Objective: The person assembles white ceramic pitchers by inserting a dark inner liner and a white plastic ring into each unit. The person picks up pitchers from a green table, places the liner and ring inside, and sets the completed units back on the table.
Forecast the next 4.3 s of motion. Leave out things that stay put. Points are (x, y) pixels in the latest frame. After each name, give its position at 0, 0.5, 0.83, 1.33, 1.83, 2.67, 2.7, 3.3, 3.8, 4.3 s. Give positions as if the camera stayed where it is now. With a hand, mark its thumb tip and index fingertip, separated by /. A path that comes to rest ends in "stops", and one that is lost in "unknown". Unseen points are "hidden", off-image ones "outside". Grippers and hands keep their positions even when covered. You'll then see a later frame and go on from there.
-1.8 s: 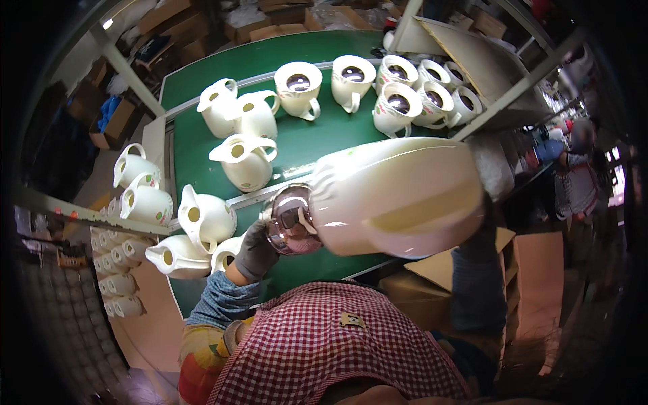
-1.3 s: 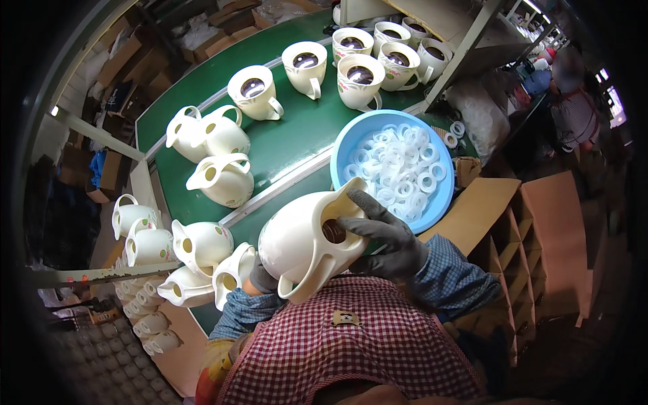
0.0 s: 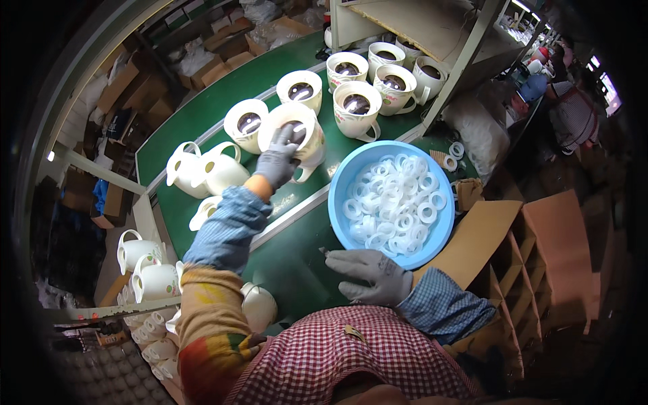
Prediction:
white floral pitcher: (294, 139) (308, 133) stops
shiny dark glass liner: (294, 133) (311, 130) stops
shiny dark glass liner: hidden hidden (498, 326) (501, 328) (356, 284) (284, 262) (285, 262) (283, 265) (294, 264) (293, 269)
white plastic ring: hidden hidden hidden hidden hidden hidden hidden (374, 220) (340, 222) (319, 253)
left hand: (293, 163)/(297, 148) (308, 150)/(313, 130) (297, 197)/(304, 182) (337, 249)/(345, 232) (330, 296)/(354, 273) (247, 278)/(269, 252) (247, 278)/(270, 253) (247, 282)/(270, 257) (257, 280)/(283, 256) (261, 287)/(287, 260)
right hand: (344, 288)/(333, 261) (353, 303)/(344, 274) (530, 288)/(531, 282) (506, 332)/(518, 315) (394, 306)/(390, 272) (373, 226)/(382, 232) (373, 225)/(381, 230) (372, 219)/(381, 213) (351, 227)/(349, 225) (328, 274)/(322, 258)

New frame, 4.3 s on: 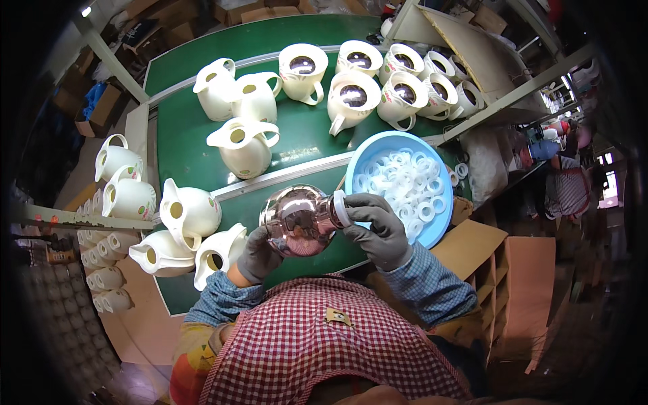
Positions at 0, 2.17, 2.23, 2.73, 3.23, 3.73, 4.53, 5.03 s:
white floral pitcher: (244, 147) (244, 147) (244, 147) (244, 147) (222, 154) (419, 133) (362, 301) (373, 305)
white floral pitcher: (255, 99) (246, 108) (242, 108) (191, 131) (199, 121) stops
shiny dark glass liner: (300, 220) (269, 196) (270, 199) (258, 195) (262, 199) (289, 195) (385, 308) (399, 312)
white plastic ring: (342, 209) (297, 213) (298, 219) (287, 226) (290, 230) (332, 194) hidden hidden
left hand: (264, 229)/(295, 209) (241, 192)/(276, 177) (235, 191)/(280, 183) (222, 193)/(276, 184) (227, 193)/(277, 183) (251, 190)/(291, 177) (346, 297)/(360, 259) (355, 301)/(369, 261)
right hand: (344, 233)/(345, 214) (242, 118)/(251, 103) (235, 119)/(244, 104) (198, 137)/(193, 116) (233, 178)/(213, 136) (450, 149)/(464, 107) (371, 343)/(422, 286) (378, 344)/(426, 284)

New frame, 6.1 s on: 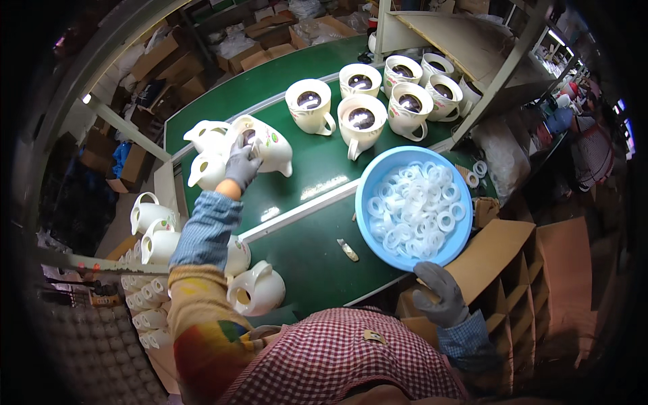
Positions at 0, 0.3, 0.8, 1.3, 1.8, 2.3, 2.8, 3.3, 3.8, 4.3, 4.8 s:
white floral pitcher: (260, 146) (262, 127) (270, 124) (277, 120) stops
shiny dark glass liner: (248, 137) (259, 120) (266, 114) (274, 113) stops
shiny dark glass liner: hidden hidden (501, 375) (500, 370) (528, 347) (310, 286) (309, 281) (324, 291) (329, 295) (327, 300) (290, 304)
white plastic ring: hidden hidden hidden hidden hidden (415, 214) (408, 214) (359, 274) (362, 291) (354, 288) (304, 297)
left hand: (261, 162)/(256, 151) (267, 140)/(269, 126) (262, 131)/(264, 119) (339, 238)/(350, 223) (403, 341)/(425, 301) (265, 293)/(298, 269) (272, 284)/(309, 264) (297, 275)/(330, 268) (298, 278)/(335, 271) (300, 282)/(333, 273) (259, 297)/(291, 279)
right hand: (415, 294)/(421, 271) (426, 296)/(432, 274) (558, 324)/(559, 319) (486, 373)/(496, 362) (512, 355)/(537, 329) (414, 218)/(423, 205) (407, 212)/(413, 214) (361, 297)/(367, 281) (354, 315)/(363, 300) (349, 309)/(348, 273) (318, 336)/(293, 279)

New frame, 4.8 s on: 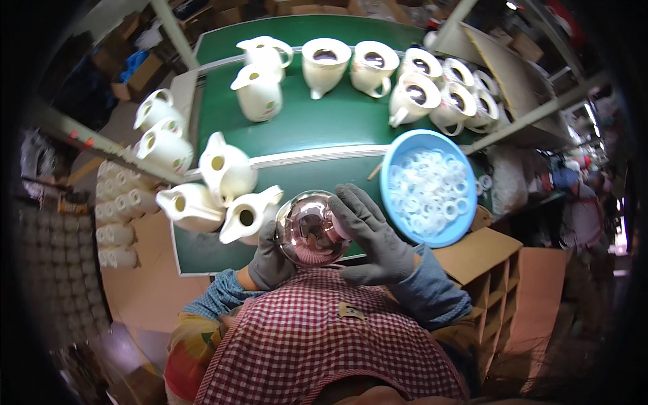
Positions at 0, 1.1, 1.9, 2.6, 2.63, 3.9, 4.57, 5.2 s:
white floral pitcher: (250, 217) (366, 202) (334, 229) (333, 171) (334, 158) (376, 99) stops
shiny dark glass liner: (313, 229) (271, 204) (353, 229) hidden hidden (377, 95) stops
shiny dark glass liner: hidden hidden hidden hidden hidden (442, 390) (461, 288) (298, 214)
left hand: (270, 218)/(306, 210) (243, 198)/(275, 185) (299, 203)/(322, 202) (297, 176)/(302, 160) (299, 166)/(300, 150) (363, 169)/(374, 163) (387, 274)/(409, 250) (263, 214)/(287, 201)
right hand: (343, 267)/(338, 198) (418, 238)/(435, 203) (364, 271)/(390, 214) (378, 233)/(398, 198) (381, 233)/(399, 200) (447, 384)/(451, 381) (461, 326)/(493, 301) (397, 200)/(410, 193)

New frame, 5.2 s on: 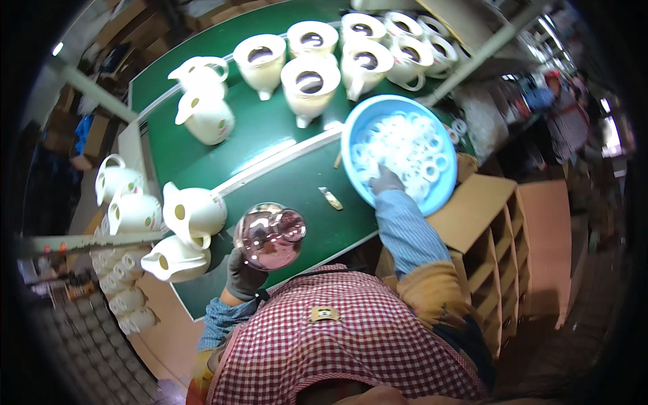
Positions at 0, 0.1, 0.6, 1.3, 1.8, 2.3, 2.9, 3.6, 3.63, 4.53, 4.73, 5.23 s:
white floral pitcher: (207, 116) (207, 116) (207, 116) (207, 116) (207, 116) (174, 160) (173, 169) stops
white floral pitcher: (200, 77) (200, 77) (200, 77) (200, 77) (200, 77) (200, 77) (199, 90) (275, 136) (271, 148) (298, 243) (300, 245) (302, 251)
shiny dark glass liner: (269, 236) (267, 234) (262, 217) (251, 206) (179, 204) (181, 201) (179, 202) (209, 199) (211, 201) (322, 237) (325, 242) (320, 250)
white plastic ring: hidden (384, 165) (290, 201) (275, 181) (200, 193) (208, 200) (207, 206) hidden hidden hidden hidden hidden
left hand: (235, 250)/(255, 225) (233, 247)/(254, 222) (235, 230)/(263, 206) (234, 212)/(259, 194) (163, 227)/(182, 194) (165, 233)/(184, 197) (166, 234)/(187, 199) (192, 214)/(218, 185) (198, 214)/(226, 185) (294, 249)/(302, 230) (271, 247)/(282, 232) (276, 233)/(292, 220)
right hand: (370, 178)/(382, 164) (380, 172)/(388, 157) (293, 189)/(287, 183) (275, 219)/(265, 165) (221, 148)/(218, 101) (177, 166)/(178, 152) (208, 97)/(207, 79) (336, 135)/(328, 91) (336, 162)/(326, 114) (335, 275)/(338, 231) (334, 276)/(351, 214) (329, 285)/(346, 221)

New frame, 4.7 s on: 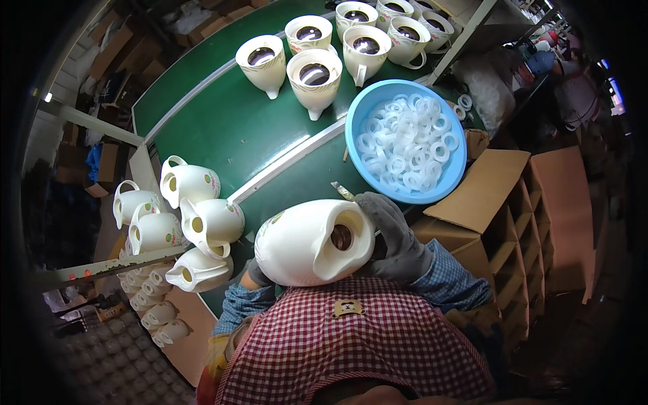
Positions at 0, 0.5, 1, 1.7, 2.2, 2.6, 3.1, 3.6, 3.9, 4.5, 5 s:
white floral pitcher: (314, 243) (317, 249) (316, 237) (214, 99) (221, 94) stops
shiny dark glass liner: (336, 238) (333, 246) (333, 232) (210, 92) (216, 86) stops
shiny dark glass liner: hidden hidden hidden hidden (546, 292) (537, 289) (550, 296) (387, 245) (298, 243) (285, 226) (304, 220)
white plastic ring: hidden hidden hidden hidden hidden hidden hidden hidden hidden (390, 135) (410, 146)
left hand: (287, 247)/(297, 231) (290, 233)/(307, 218) (262, 239)/(287, 224) (224, 109)/(222, 94) (250, 98)/(254, 84) (331, 189)/(345, 176) (349, 217)/(361, 201) (336, 250)/(368, 225) (260, 257)/(285, 229) (251, 239)/(276, 213) (270, 230)/(292, 207)
right hand: (350, 271)/(360, 207) (346, 280)/(354, 215) (346, 266)/(353, 199) (428, 267)/(425, 253) (434, 275)/(428, 264) (533, 276)/(538, 276) (558, 289)/(567, 288) (409, 273)/(410, 227) (381, 134)/(385, 136) (394, 135)/(387, 134) (406, 142)/(408, 140)

